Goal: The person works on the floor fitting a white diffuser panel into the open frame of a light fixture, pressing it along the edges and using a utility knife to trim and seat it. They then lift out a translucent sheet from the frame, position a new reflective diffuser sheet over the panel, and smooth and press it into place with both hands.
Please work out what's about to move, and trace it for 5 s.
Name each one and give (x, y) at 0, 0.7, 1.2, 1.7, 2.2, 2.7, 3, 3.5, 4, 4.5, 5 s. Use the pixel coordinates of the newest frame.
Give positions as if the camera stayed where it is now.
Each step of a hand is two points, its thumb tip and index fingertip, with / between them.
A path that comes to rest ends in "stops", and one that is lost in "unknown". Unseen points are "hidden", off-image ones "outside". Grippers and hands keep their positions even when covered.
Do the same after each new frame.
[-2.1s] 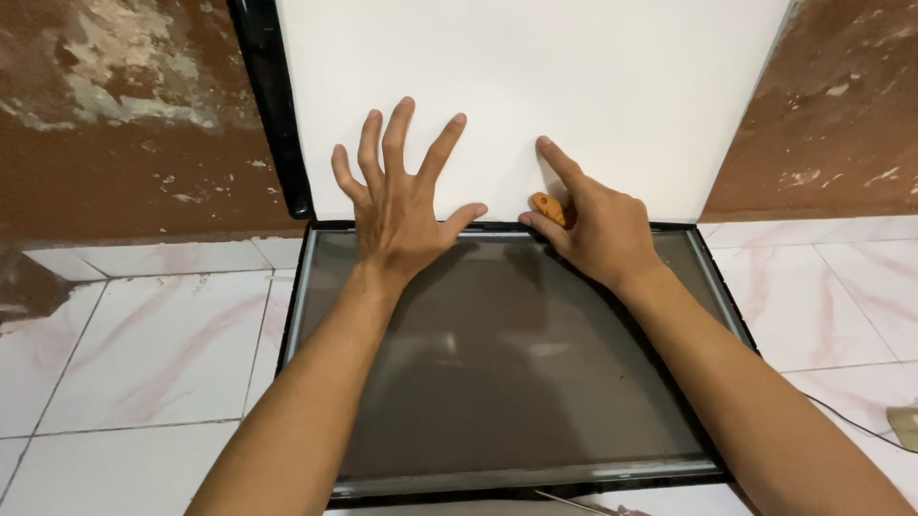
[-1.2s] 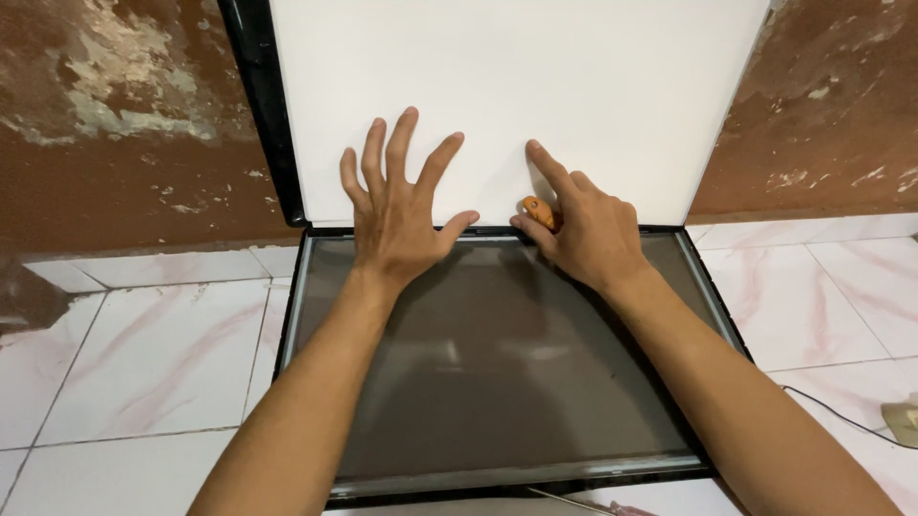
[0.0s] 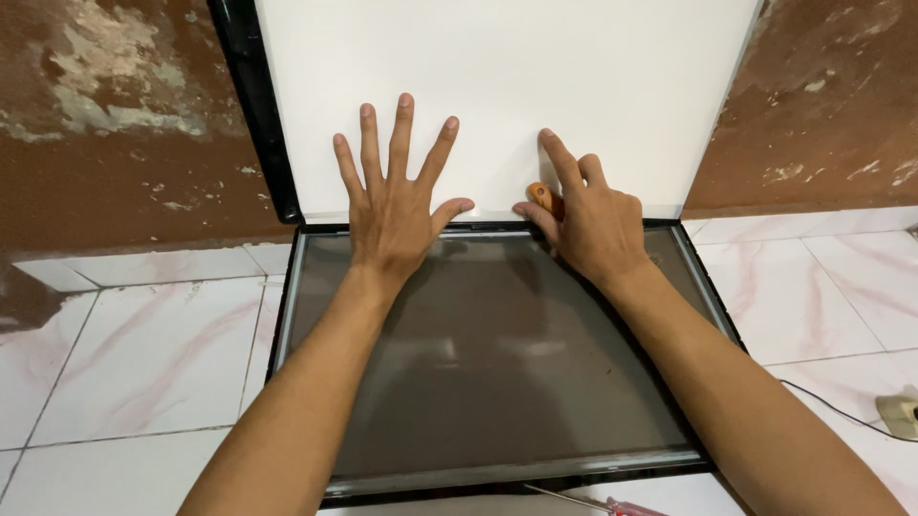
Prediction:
orange-handled paintbrush: (546, 202) (556, 192) (556, 198) (594, 169) (699, 128) (725, 264) (723, 286) (844, 351) (792, 424) (774, 420) (771, 418)
matte white translucent diffuser sheet: (499, 79) (494, 79) (496, 80) (489, 153) (496, 264) (509, 297) (512, 306) (562, 228) (516, 419) (521, 408) (527, 411)
shiny iridescent reflective sheet: hidden hidden hidden (499, 6) (500, 89) (508, 139) (510, 168) (525, 341) (525, 341) (513, 306) (518, 310)
left hand: (478, 201)/(453, 121) (473, 213)/(425, 108) (477, 205)/(414, 98) (426, 141)/(341, 75) (350, 110)/(252, 70) (360, 255)/(285, 205) (347, 270)/(272, 229) (151, 368)/(180, 348) (358, 328)/(369, 295) (400, 290)/(323, 220) (352, 233)/(328, 220)
right hand: (517, 207)/(551, 131) (522, 209)/(545, 129) (524, 214)/(546, 134) (570, 162)/(586, 130) (646, 125)/(711, 113) (688, 283)/(728, 280) (686, 322)/(715, 295) (822, 300)/(814, 292) (755, 415)/(723, 401) (742, 416)/(715, 392) (747, 412)/(716, 387)

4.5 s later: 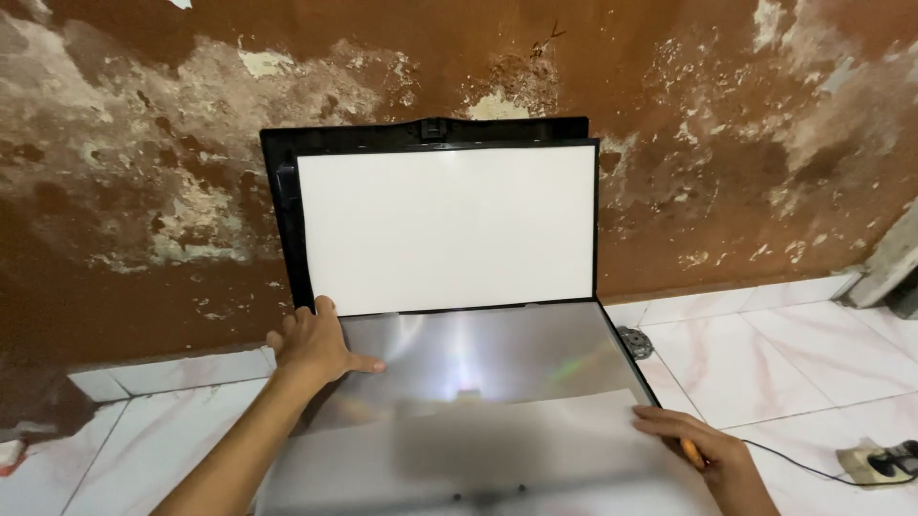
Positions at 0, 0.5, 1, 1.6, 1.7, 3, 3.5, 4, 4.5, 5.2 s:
orange-handled paintbrush: (694, 456) (691, 453) (678, 388) (663, 408) (664, 405) (598, 404) stops
matte white translucent diffuser sheet: (488, 466) (491, 467) (497, 439) (452, 445) (453, 446) (473, 415) stops
shiny iridescent reflective sheet: (466, 370) (467, 369) (441, 197) (405, 317) (401, 317) (450, 226) (446, 240) stops
left hand: (383, 367)/(326, 317) (346, 323)/(329, 316) (213, 105)/(205, 95) (279, 214)/(276, 208) (263, 206)/(258, 202) (299, 193)/(286, 199) (302, 229)/(293, 209) (306, 206)/(308, 196) (308, 194)/(291, 176) (306, 193)/(292, 177)
right hand: (660, 450)/(636, 432) (661, 445)/(635, 426) (661, 389)/(639, 363) (626, 410)/(630, 419) (624, 404)/(627, 410) (588, 201)/(592, 210) (586, 225)/(609, 208) (586, 192)/(585, 175) (580, 201)/(587, 171) (584, 202)/(580, 167)

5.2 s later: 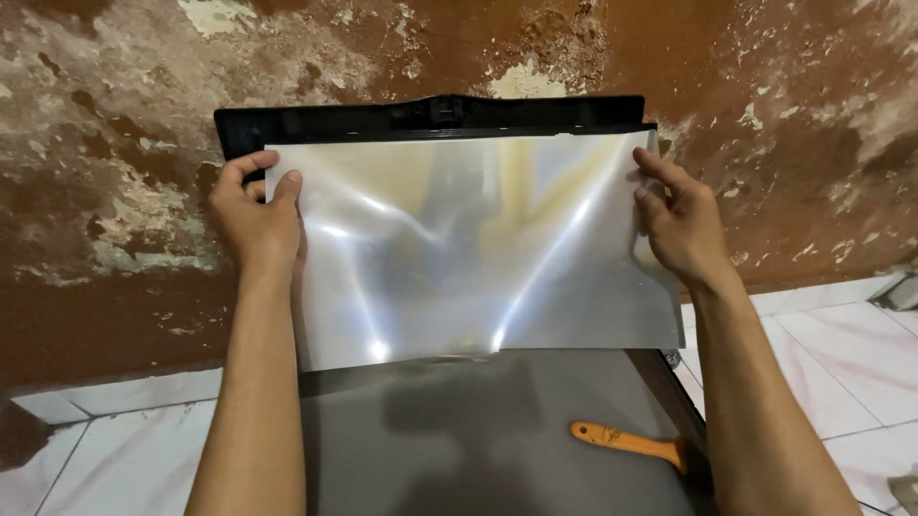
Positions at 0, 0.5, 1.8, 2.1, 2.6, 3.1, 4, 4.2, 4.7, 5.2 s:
shiny iridescent reflective sheet: (476, 247) (476, 240) (482, 242) (482, 239) (475, 235) (462, 235) stops
left hand: (292, 180)/(273, 159) (350, 182)/(334, 149) (499, 244)/(459, 154) (499, 235)/(461, 154) (491, 232)/(459, 148) (483, 237)/(454, 148) (483, 236)/(453, 150) (485, 235)/(453, 151) (486, 233)/(456, 152) (482, 226)/(453, 156)
right hand: (638, 196)/(636, 152) (638, 196)/(644, 147) (626, 208)/(640, 159) (636, 199)/(637, 163) (626, 192)/(641, 143) (561, 200)/(592, 128) (506, 200)/(547, 140) (510, 198)/(551, 134) (513, 198)/(555, 137) (525, 187)/(571, 136)

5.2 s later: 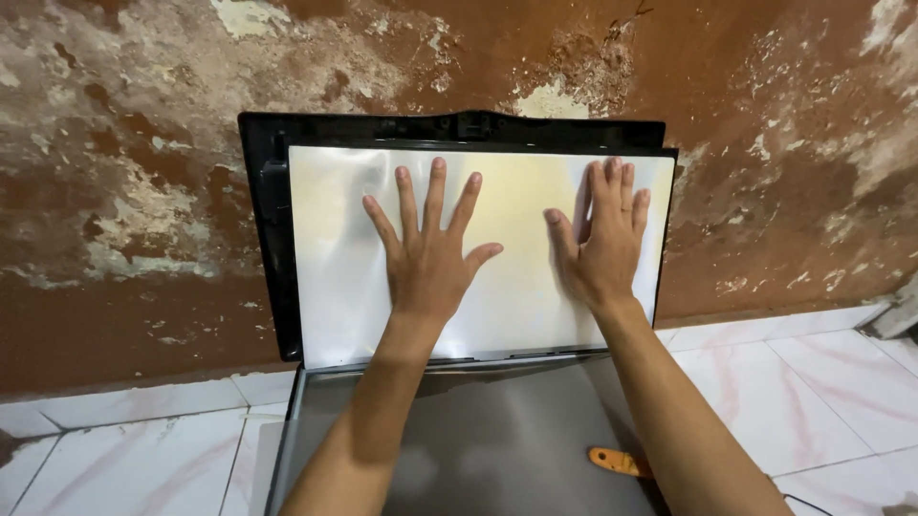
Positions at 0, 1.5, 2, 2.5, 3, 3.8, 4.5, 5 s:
left hand: (502, 248)/(478, 177) (504, 269)/(448, 164) stops
right hand: (544, 211)/(593, 164) (564, 207)/(602, 160) (641, 191)/(682, 167) (667, 188)/(660, 189) (672, 185)/(661, 185) (671, 189)/(668, 185) (643, 182)/(668, 165) (640, 186)/(664, 165)

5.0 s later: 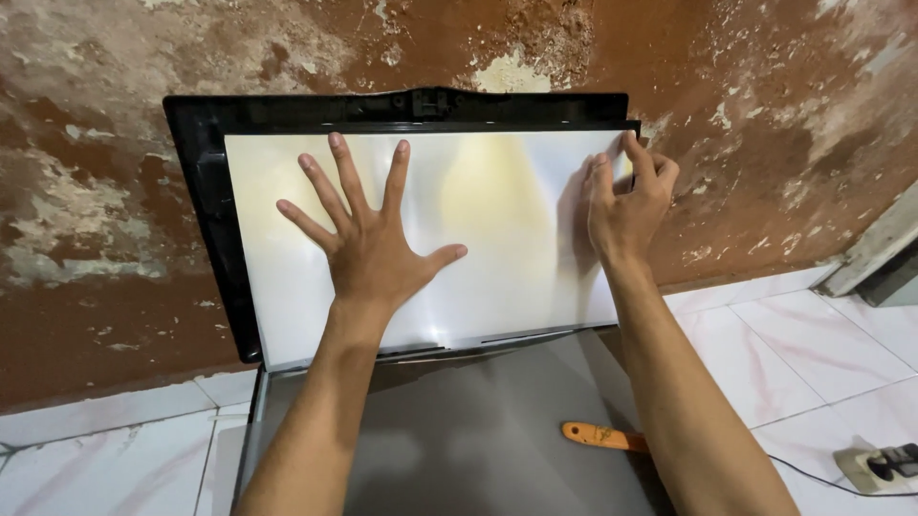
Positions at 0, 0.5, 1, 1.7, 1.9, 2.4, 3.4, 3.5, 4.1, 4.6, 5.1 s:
left hand: (467, 251)/(402, 144) (467, 250)/(400, 145) (466, 251)/(401, 144) (456, 283)/(401, 144) (455, 279)/(400, 141) (443, 286)/(401, 140) (432, 300)/(403, 143) (431, 300)/(402, 145) (442, 293)/(402, 145) (454, 302)/(410, 146) (457, 296)/(411, 161)
right hand: (602, 157)/(625, 134) (613, 156)/(635, 133) (625, 173)/(627, 166) (573, 313)/(595, 261) (549, 332)/(552, 270) (490, 351)/(474, 297) (490, 351)/(472, 317) (494, 348)/(480, 331) (488, 339)/(472, 335) (483, 320)/(499, 339) (472, 331)/(460, 308)

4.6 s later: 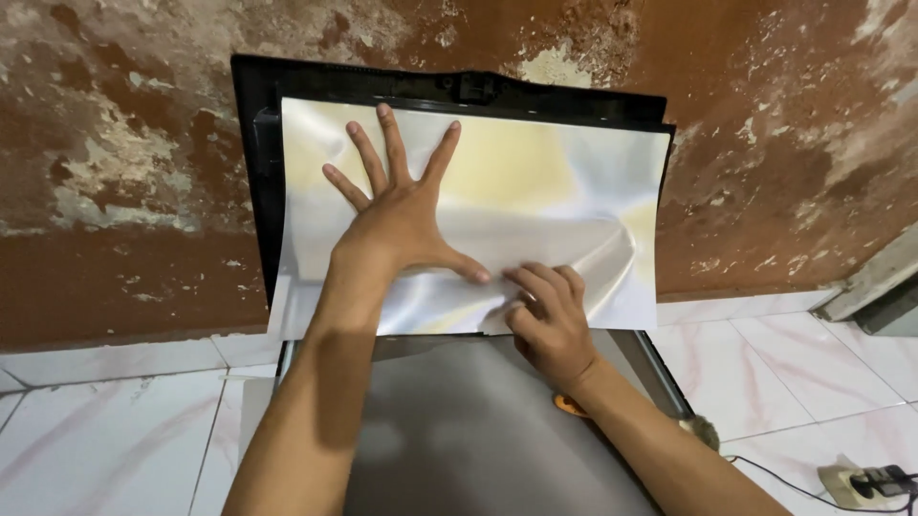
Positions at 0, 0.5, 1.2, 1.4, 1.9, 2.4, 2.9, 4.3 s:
left hand: (481, 281)/(453, 124) (486, 275)/(453, 139) (468, 319)/(478, 168) (457, 332)/(484, 170) (444, 334)/(482, 195) (446, 323)/(464, 270) (430, 291)/(478, 252) (462, 317)/(474, 268)
right hand: (507, 301)/(523, 320) (498, 309)/(490, 286) (509, 296)/(488, 256) (505, 302)/(487, 255) (509, 293)/(475, 259) (507, 317)/(470, 267) (505, 289)/(476, 262) (473, 316)/(475, 265)

